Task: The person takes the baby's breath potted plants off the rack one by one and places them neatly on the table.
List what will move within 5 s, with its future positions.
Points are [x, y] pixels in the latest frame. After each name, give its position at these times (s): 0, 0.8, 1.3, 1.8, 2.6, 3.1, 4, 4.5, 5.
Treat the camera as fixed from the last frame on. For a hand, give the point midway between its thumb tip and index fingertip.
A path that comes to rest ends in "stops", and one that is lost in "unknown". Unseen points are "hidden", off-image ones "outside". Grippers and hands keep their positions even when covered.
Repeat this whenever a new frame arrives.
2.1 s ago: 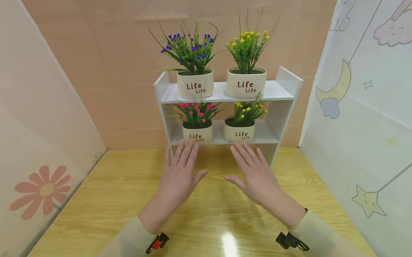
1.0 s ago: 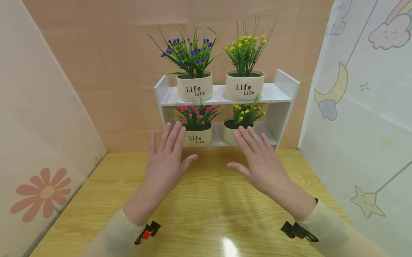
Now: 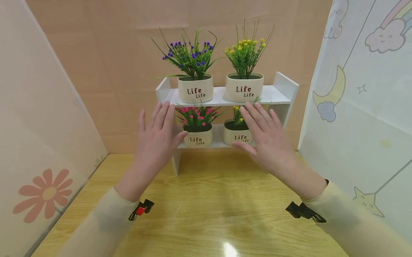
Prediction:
yellow flower plant in cream pot: [245, 77] [245, 77] [245, 77] [245, 77] [245, 77] [244, 77] [246, 77] [252, 72] [261, 83]
left hand: [182, 119] [183, 107] [186, 109] [187, 111] [189, 117] stops
right hand: [242, 126] [249, 105] [255, 89] [259, 75] [256, 71] [253, 73] [255, 74] [261, 70] [270, 82]

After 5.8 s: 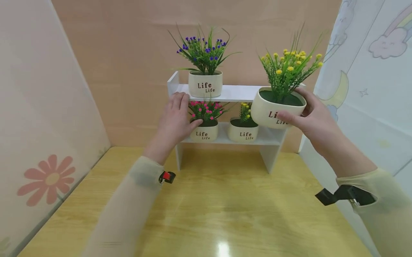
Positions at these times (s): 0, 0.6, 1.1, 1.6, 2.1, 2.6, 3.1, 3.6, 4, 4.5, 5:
yellow flower plant in cream pot: [280, 98] [284, 120] [283, 135] [283, 147] [283, 154] [282, 160] [281, 167] [282, 170] [282, 172] [283, 176] [282, 178]
right hand: [287, 101] [293, 125] [294, 140] [293, 151] [291, 159] [290, 165] [289, 172] [290, 175] [290, 176] [292, 180] [292, 182]

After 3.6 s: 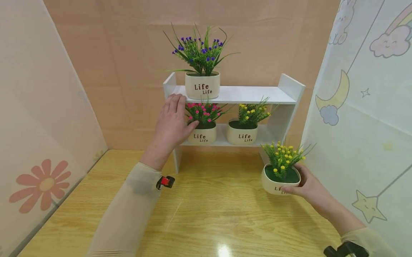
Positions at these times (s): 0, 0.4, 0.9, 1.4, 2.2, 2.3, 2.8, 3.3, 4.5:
yellow flower plant in cream pot: [282, 173] [282, 175] [283, 178] [283, 180] [284, 182] stops
right hand: [290, 178] [290, 179] [292, 182] [292, 184] [293, 187] [293, 187] [301, 182] [314, 163] [273, 110]

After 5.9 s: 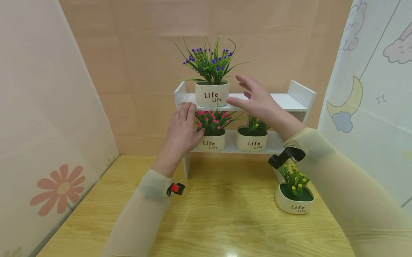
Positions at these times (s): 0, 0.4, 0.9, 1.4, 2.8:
right hand: [235, 85] [228, 82] [222, 82] [220, 82] [217, 83]

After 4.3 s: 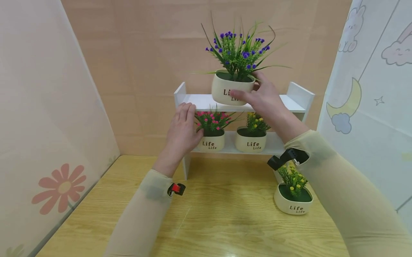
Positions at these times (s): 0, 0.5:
purple flower plant in cream pot: [235, 77] [241, 84]
right hand: [239, 79] [247, 85]

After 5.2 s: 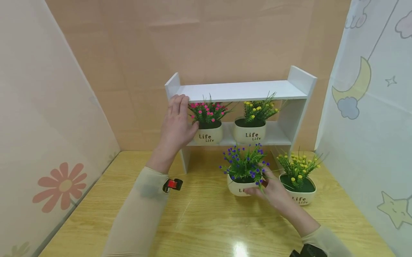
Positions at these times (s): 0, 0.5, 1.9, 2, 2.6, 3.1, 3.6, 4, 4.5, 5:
purple flower plant in cream pot: [245, 176] [248, 180] [252, 183] stops
right hand: [253, 175] [257, 180] [262, 185] [263, 185] [265, 185] [264, 184] [267, 184] [269, 185] [278, 183] [284, 158]

